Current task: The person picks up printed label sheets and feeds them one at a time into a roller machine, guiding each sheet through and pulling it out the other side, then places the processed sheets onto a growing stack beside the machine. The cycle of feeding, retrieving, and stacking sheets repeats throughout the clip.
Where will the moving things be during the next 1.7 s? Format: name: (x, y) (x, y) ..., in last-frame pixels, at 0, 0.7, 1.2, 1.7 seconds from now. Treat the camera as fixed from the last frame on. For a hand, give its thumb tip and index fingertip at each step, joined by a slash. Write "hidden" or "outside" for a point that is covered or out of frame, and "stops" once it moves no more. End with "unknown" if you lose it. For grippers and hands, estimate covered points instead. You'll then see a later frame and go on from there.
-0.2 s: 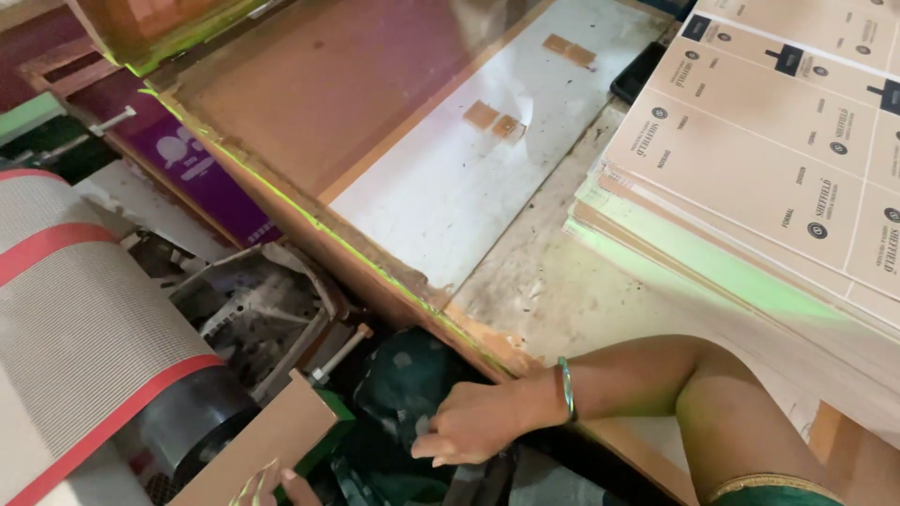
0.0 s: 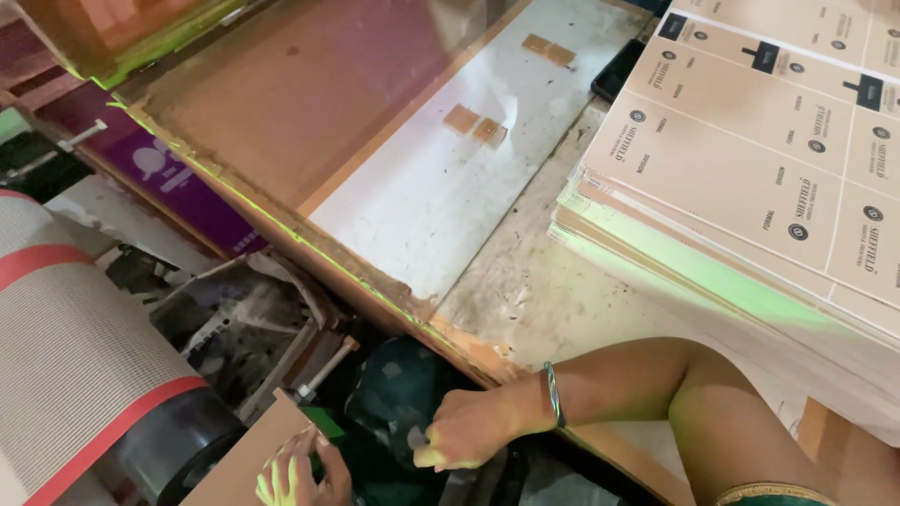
left hand: (320, 437)/(311, 432) (331, 429)/(329, 428) stops

